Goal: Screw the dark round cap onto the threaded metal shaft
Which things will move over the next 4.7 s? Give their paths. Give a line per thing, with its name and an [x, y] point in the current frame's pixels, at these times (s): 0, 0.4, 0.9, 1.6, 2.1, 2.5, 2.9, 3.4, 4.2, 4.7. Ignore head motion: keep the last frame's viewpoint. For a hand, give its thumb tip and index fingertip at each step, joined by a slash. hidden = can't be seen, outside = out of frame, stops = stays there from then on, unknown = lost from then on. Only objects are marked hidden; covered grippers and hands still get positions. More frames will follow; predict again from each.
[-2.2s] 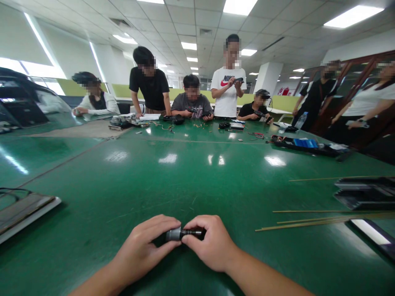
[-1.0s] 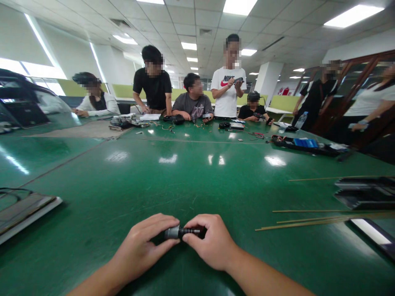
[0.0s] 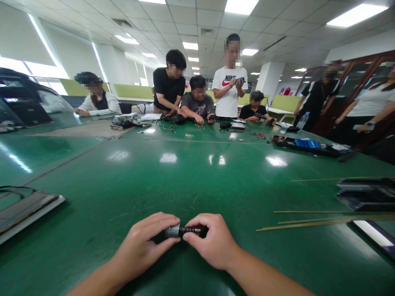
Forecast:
threaded metal shaft with cylindrical body: [178, 231] [178, 230] [177, 230] [177, 228] [177, 228] [177, 227] [176, 226] [176, 226] stops
dark coil spring: [188, 230] [188, 229] [188, 229] [189, 227] [190, 226] [191, 226] [192, 226] [193, 225] stops
left hand: [173, 238]/[179, 223] [173, 236]/[178, 222] [172, 236]/[178, 222] [173, 235]/[178, 221] [172, 235]/[177, 221] [172, 235]/[177, 220] [172, 234]/[176, 219] [172, 232]/[176, 218] [171, 231]/[175, 217] [170, 232]/[174, 216]
right hand: [186, 235]/[185, 233] [187, 234]/[186, 231] [187, 233]/[187, 231] [188, 232]/[187, 230] [189, 231]/[188, 230] [189, 231]/[189, 229] [190, 230]/[189, 228] [191, 229]/[190, 227] stops

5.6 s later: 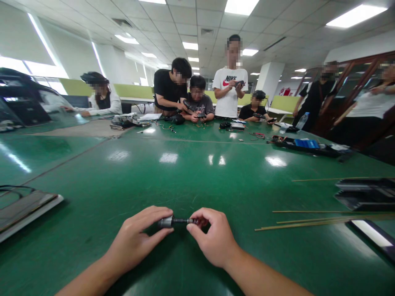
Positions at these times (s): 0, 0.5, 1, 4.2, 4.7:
right hand: [191, 225]/[190, 224] [192, 224]/[191, 225] [193, 223]/[193, 222] [186, 222]/[177, 239] [184, 226]/[176, 241]

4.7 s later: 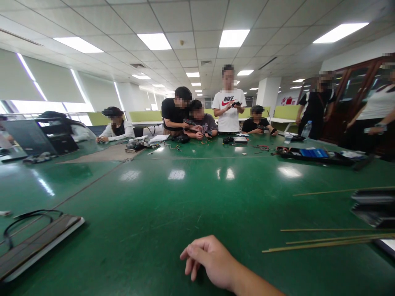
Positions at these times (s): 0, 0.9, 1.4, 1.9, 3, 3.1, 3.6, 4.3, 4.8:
threaded metal shaft with cylindrical body: hidden [185, 231] [187, 243] stops
dark coil spring: hidden [189, 230] [195, 242] stops
right hand: [187, 245]/[181, 262] [200, 247]/[198, 223] [197, 250]/[193, 236] [194, 250]/[191, 244] [193, 249]/[193, 247] stops

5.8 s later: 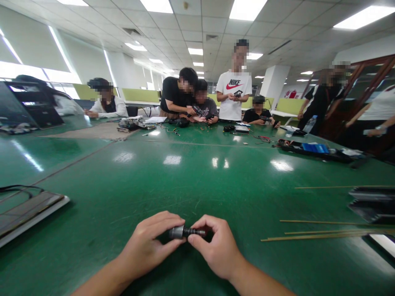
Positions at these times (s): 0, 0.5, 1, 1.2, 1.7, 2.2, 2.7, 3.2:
threaded metal shaft with cylindrical body: [183, 232] [182, 231] [182, 230] [181, 229] [180, 229] [179, 228] stops
dark coil spring: [193, 232] [193, 231] [194, 230] [194, 229] [195, 229] [196, 228] [198, 226] [199, 225]
left hand: [179, 238]/[185, 224] [178, 236]/[184, 224] [177, 236]/[183, 222] [178, 235]/[183, 222] [178, 234]/[183, 222] [176, 233]/[182, 220] [176, 233]/[181, 219] [175, 232]/[179, 218]
right hand: [192, 237]/[192, 235] [192, 236]/[192, 235] [193, 234]/[192, 234] [194, 234]/[193, 233] [194, 233]/[194, 233] [196, 232]/[195, 232] [197, 230]/[197, 231] [197, 228]/[197, 230]

